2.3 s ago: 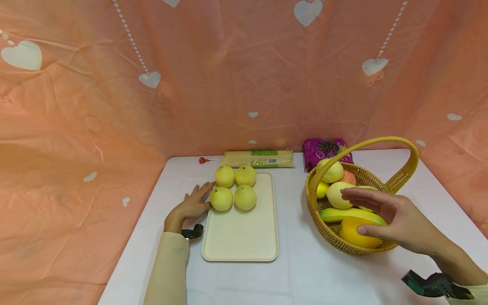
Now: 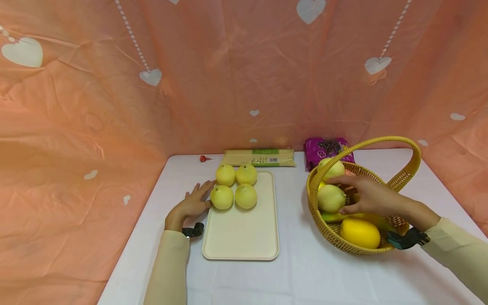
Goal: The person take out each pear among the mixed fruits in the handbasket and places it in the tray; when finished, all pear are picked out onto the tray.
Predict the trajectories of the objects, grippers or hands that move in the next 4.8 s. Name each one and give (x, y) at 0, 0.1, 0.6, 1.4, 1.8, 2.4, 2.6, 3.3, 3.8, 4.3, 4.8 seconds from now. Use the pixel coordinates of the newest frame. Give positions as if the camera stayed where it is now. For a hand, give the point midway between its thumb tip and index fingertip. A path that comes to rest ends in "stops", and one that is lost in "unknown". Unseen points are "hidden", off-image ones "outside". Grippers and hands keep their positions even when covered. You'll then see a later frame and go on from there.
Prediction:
pale yellow pear: (332, 198) (329, 198) (333, 196) (339, 208) (303, 216) (255, 220) (241, 224) (218, 226) (216, 221) (218, 218) (217, 216)
right hand: (328, 198) (325, 199) (326, 196) (335, 208) (298, 217) (249, 220) (235, 224) (211, 225) (209, 219) (210, 215) (211, 214)

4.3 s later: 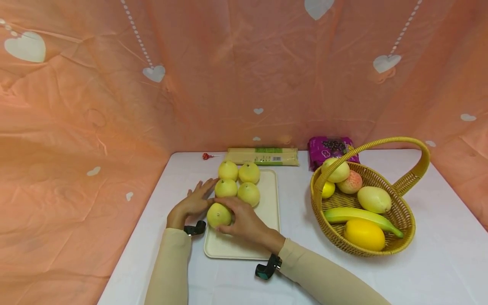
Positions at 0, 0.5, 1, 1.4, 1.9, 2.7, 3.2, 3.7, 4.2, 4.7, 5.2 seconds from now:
right hand: (212, 214) (213, 213) (223, 219) (268, 226) (332, 217) (357, 197) (359, 199) (361, 200) (370, 201) (367, 200) (364, 199)

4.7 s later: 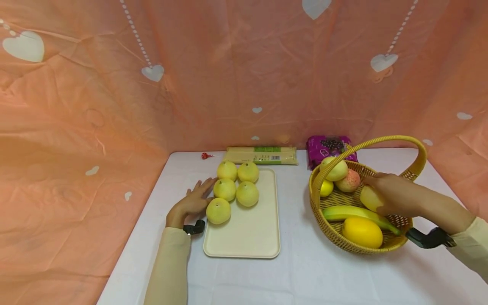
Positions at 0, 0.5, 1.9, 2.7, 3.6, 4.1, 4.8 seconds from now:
pale yellow pear: (373, 198) (367, 195) (274, 204) (250, 214) (243, 213) stops
right hand: (365, 198) (362, 197) (270, 205) (245, 215) (241, 215) (257, 223) (328, 220)

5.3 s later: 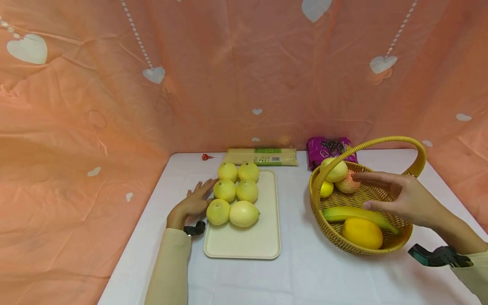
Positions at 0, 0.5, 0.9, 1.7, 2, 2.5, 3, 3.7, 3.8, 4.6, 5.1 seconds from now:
pale yellow pear: (334, 169) (334, 169) (334, 169) (333, 170) (335, 171) (349, 178) (363, 188) (351, 206) (344, 208) (294, 223) (268, 228)
right hand: (356, 191) (347, 173) (338, 165) (325, 168) (327, 169) (343, 176) (359, 187) (348, 208) (341, 210) (289, 223) (262, 227)

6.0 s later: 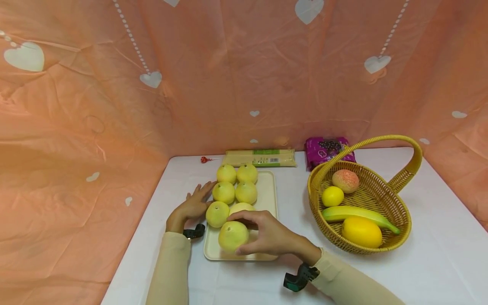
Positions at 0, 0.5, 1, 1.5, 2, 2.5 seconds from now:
pale yellow pear: (233, 236) (230, 241) (228, 245) (229, 243) (233, 240) (234, 239)
right hand: (227, 237) (223, 242) (221, 247) (225, 243) (228, 239) (266, 232)

